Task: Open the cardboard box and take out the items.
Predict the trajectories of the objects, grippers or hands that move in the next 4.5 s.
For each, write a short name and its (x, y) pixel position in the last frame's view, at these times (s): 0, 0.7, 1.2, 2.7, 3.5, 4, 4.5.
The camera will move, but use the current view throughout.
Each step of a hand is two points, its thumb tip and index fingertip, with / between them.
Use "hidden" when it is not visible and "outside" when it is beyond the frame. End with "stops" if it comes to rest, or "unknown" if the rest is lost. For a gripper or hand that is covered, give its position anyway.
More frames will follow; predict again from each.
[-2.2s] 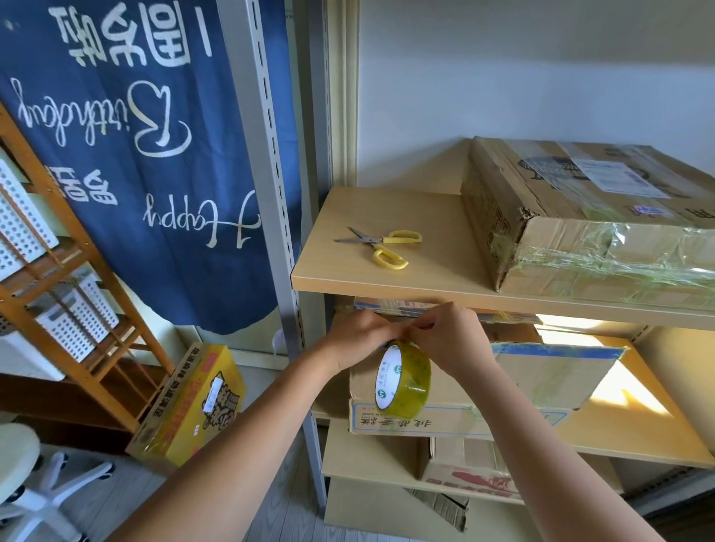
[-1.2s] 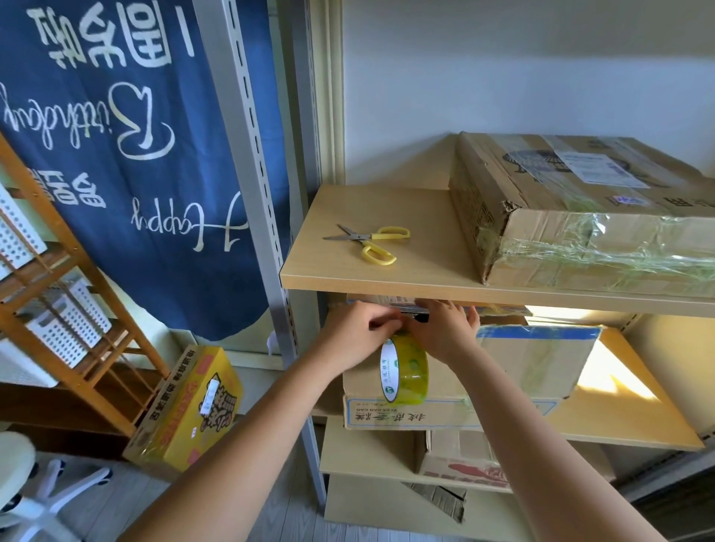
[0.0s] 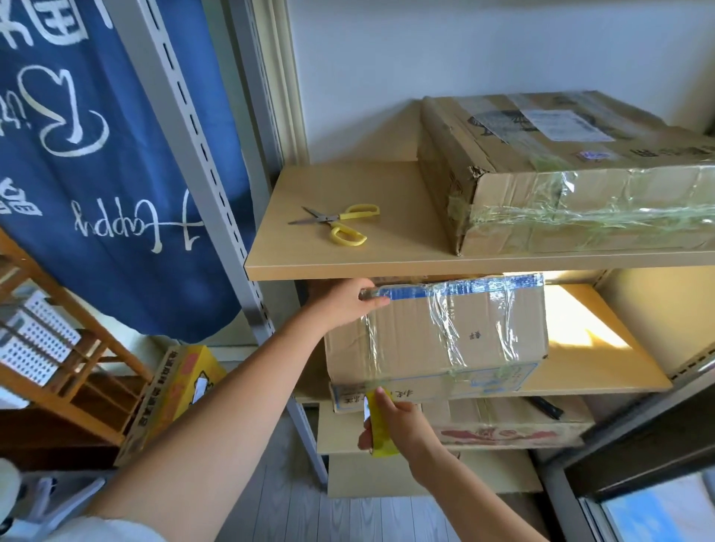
yellow-green tape roll: (380, 425) (378, 416) (381, 416) (386, 439) (390, 435) (378, 439) (355, 341)
yellow-handled scissors: (337, 221) (337, 221) (337, 221) (377, 334) (410, 400) (421, 388) (373, 218)
left hand: (386, 295)/(381, 294) (383, 375)/(385, 332) (384, 379)/(385, 335) (386, 414)/(375, 397) (390, 407)/(389, 405) (385, 408)/(383, 410) (359, 303)/(359, 301)
right hand: (378, 389)/(367, 422) (380, 381)/(364, 411) (387, 390)/(391, 430) (382, 350)/(388, 329) (409, 403)/(421, 404) (429, 398)/(427, 396) (419, 232)/(408, 240)

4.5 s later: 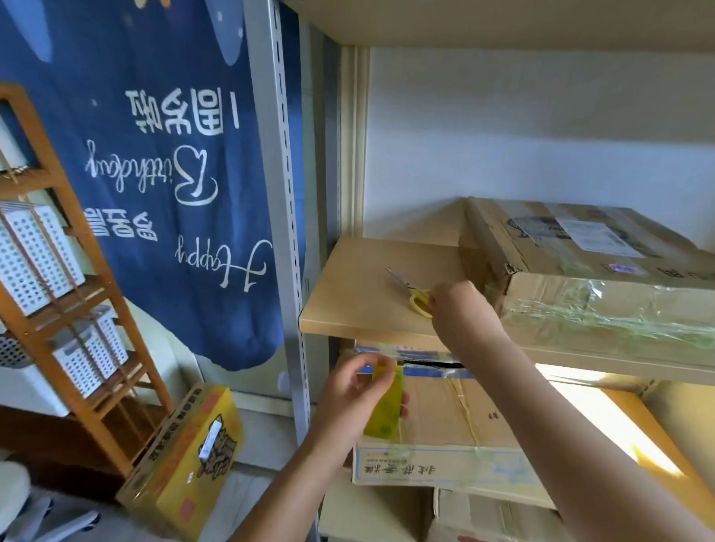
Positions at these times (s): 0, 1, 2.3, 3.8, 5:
yellow-green tape roll: (384, 405) (357, 373) (351, 369) stops
cardboard box with blue tape: (458, 411) (458, 411) (479, 410) (474, 436) (508, 456)
left hand: (395, 368)/(394, 366) (357, 325)/(361, 346) (394, 428)/(374, 437) (401, 448)/(365, 405) (404, 432)/(398, 462)
right hand: (455, 312)/(445, 318) (372, 306)/(363, 309) (411, 364)/(418, 363) (420, 415)/(447, 425) (444, 468)/(434, 455)

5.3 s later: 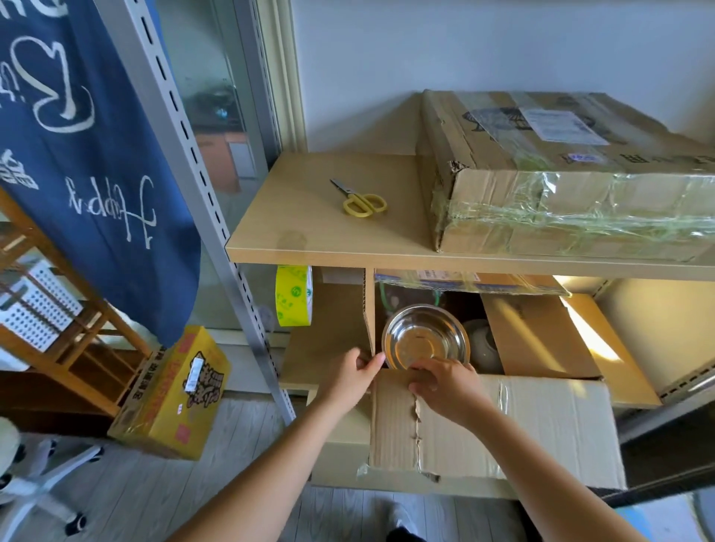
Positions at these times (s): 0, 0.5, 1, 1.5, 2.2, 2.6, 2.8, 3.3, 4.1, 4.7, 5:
yellow-green tape roll: (294, 295) (296, 298) (280, 318) (435, 461) (448, 489) (441, 496) (441, 527) (426, 536) (467, 496) (464, 406) (460, 382)
cardboard box with blue tape: (483, 367) (489, 365) (489, 365) (489, 365) (489, 365) (489, 365) (489, 365) (491, 365) (505, 386) (526, 357) (531, 335)
left hand: (384, 356)/(374, 368) (270, 260)/(286, 284) (281, 253)/(292, 250) (442, 410)/(441, 420) (429, 426)/(441, 449) (435, 463)/(417, 461) (436, 486)/(422, 495) (423, 492)/(405, 471) (461, 444)/(437, 424) (453, 352)/(392, 341) (449, 338)/(387, 337)
right hand: (410, 382)/(407, 367) (348, 266)/(341, 284) (290, 264)/(274, 275) (424, 353)/(416, 348) (408, 356)/(411, 358) (400, 356)/(402, 357) (393, 373)/(408, 384) (391, 372)/(408, 378) (419, 408)/(405, 387) (435, 332)/(442, 327) (421, 291)/(400, 288)

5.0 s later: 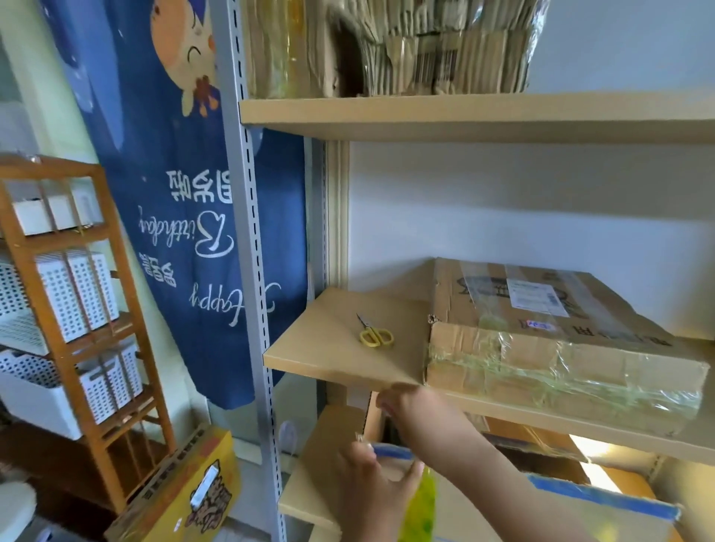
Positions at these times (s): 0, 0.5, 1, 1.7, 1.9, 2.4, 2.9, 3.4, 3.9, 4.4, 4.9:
yellow-green tape roll: (419, 508) (414, 530) (414, 530) outside outside outside outside outside (345, 490) (316, 419) (315, 401)
yellow-handled scissors: (371, 332) (362, 344) (469, 505) (478, 486) (497, 523) (470, 510) (464, 509) (439, 505) (363, 346) (357, 332) (356, 332)
cardboard box with blue tape: (514, 486) (506, 505) (501, 503) (490, 495) stops
left hand: (429, 470)/(376, 459) (407, 469)/(390, 439) (403, 483)/(392, 492) (427, 514)/(418, 506) (428, 510)/(418, 505) (433, 513)/(422, 507) (430, 502)/(422, 499) (403, 511)/(401, 505) (355, 448)/(355, 447) (327, 386)/(328, 386) (326, 362)/(330, 365)
right hand: (406, 416)/(389, 411) (389, 343)/(381, 342) (465, 540)/outside (464, 504)/(492, 540) (483, 538)/outside (451, 516)/(473, 541) (441, 518)/(477, 541) (432, 541)/(455, 524) (367, 356)/(374, 350) (370, 335)/(380, 337) (366, 352)/(378, 329)

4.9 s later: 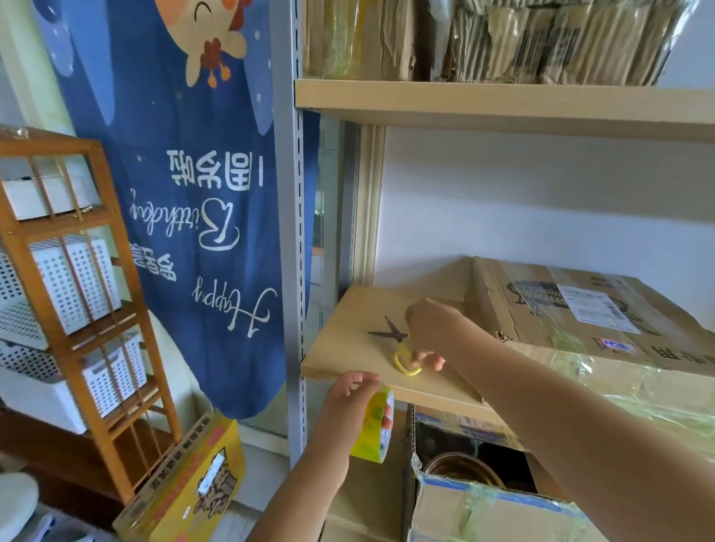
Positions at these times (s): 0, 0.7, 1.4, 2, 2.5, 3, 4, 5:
yellow-green tape roll: (374, 426) (338, 430) (339, 424) stops
yellow-handled scissors: (402, 342) (418, 345) stops
cardboard box with blue tape: (514, 497) (514, 497) (514, 497) (538, 528) (548, 539) outside outside outside
left hand: (378, 379)/(381, 381) (356, 386)/(352, 395) (359, 410)/(360, 408) (472, 478)/(448, 496) (445, 472)/(439, 449) (434, 501)/(419, 451) outside/(423, 511) outside/(453, 492)
right hand: (415, 365)/(424, 338) (356, 355)/(356, 362) (386, 400)/(394, 400) (469, 499)/(467, 483) outside/(481, 524) (501, 520)/(522, 537) (474, 443)/(475, 413) outside

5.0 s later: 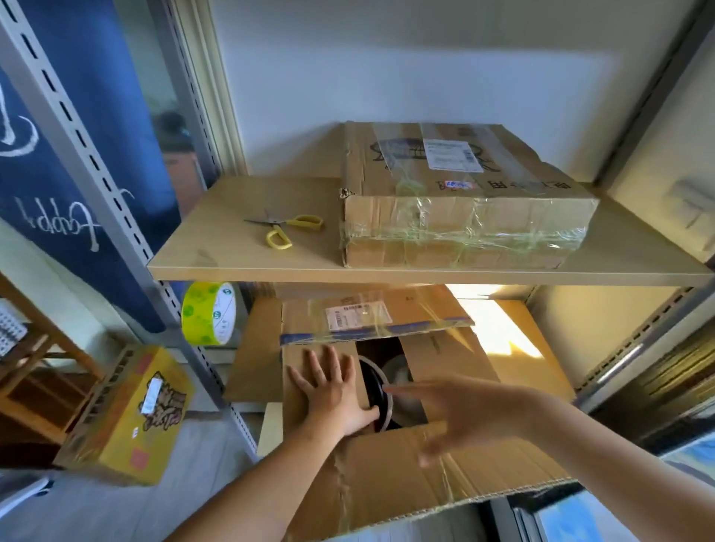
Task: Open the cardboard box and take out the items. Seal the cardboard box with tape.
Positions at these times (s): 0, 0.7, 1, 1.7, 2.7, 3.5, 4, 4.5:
yellow-green tape roll: (209, 313) (209, 313) (209, 313) (209, 313) (185, 325) (360, 346) (401, 334) (429, 325)
cardboard box with blue tape: (397, 402) (387, 373) (381, 371) (382, 356) (398, 359) stops
left hand: (381, 404)/(348, 351) (259, 344)/(274, 343) (303, 346)/(286, 327) (297, 318)/(276, 308) (190, 277)/(197, 297) (377, 337)/(362, 353) unknown
right hand: (412, 459)/(382, 381) (399, 359)/(423, 312) (404, 354)/(411, 323) (426, 333)/(455, 317) (202, 276)/(196, 304) (401, 322)/(392, 325) (485, 302)/(476, 309) (487, 320)/(477, 330)

